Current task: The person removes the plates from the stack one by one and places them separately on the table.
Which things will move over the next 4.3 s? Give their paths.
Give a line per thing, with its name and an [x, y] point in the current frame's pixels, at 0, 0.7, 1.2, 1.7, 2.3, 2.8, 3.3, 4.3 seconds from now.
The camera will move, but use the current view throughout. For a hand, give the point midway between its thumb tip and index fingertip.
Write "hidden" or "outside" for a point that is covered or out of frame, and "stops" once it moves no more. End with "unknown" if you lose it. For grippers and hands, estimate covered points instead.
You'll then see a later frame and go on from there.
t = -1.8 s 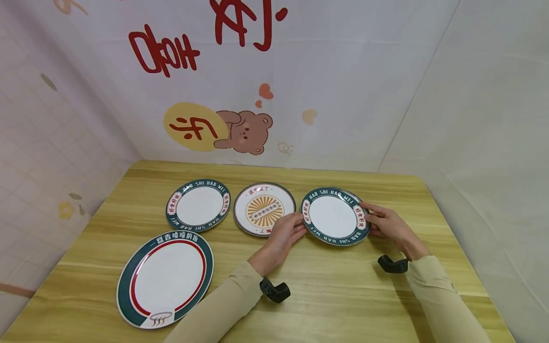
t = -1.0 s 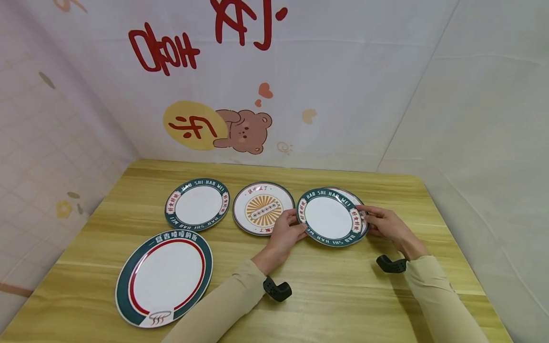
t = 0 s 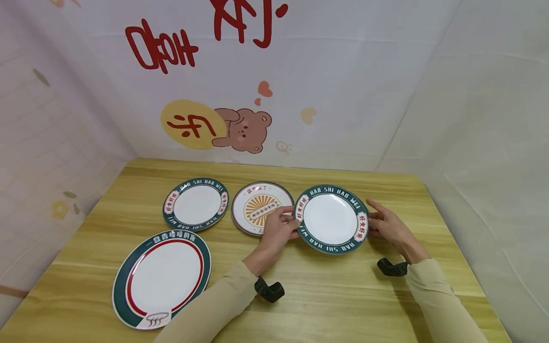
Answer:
green-rimmed plate with white lettering: [331, 219] [317, 230] [301, 239] [284, 253] [267, 263] [260, 271] [253, 277] [248, 281]
left hand: [299, 216] [280, 220] [263, 226] [248, 236] [234, 242] [229, 245] [226, 249] [230, 245]

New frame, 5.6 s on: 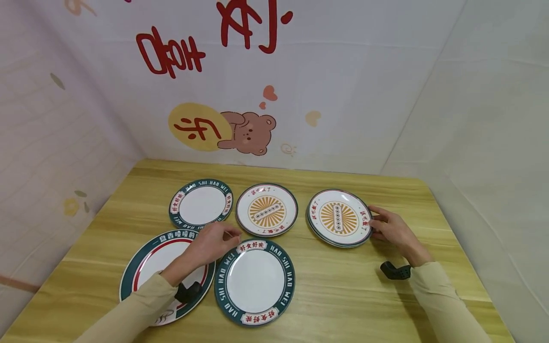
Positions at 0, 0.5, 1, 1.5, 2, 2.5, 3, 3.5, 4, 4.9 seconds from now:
white plate with orange sunburst: [340, 217] [340, 217] [340, 217] [340, 217] [340, 217] [340, 217] [340, 218] [343, 219] [344, 218] [356, 217]
left hand: [242, 240] [270, 229] [291, 222] [303, 218] [310, 220] [314, 219] stops
right hand: [371, 214] [371, 215] [371, 214] [371, 214] [370, 215] [371, 214] [371, 213] [374, 212] [375, 217] [390, 221]

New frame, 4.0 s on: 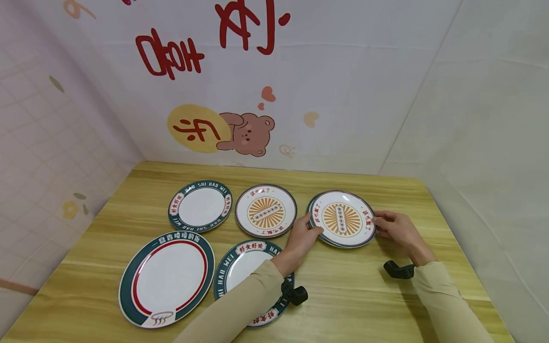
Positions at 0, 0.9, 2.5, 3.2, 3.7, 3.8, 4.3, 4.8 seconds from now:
white plate with orange sunburst: [343, 218] [355, 217] hidden [409, 226] stops
right hand: [374, 217] [389, 220] unknown

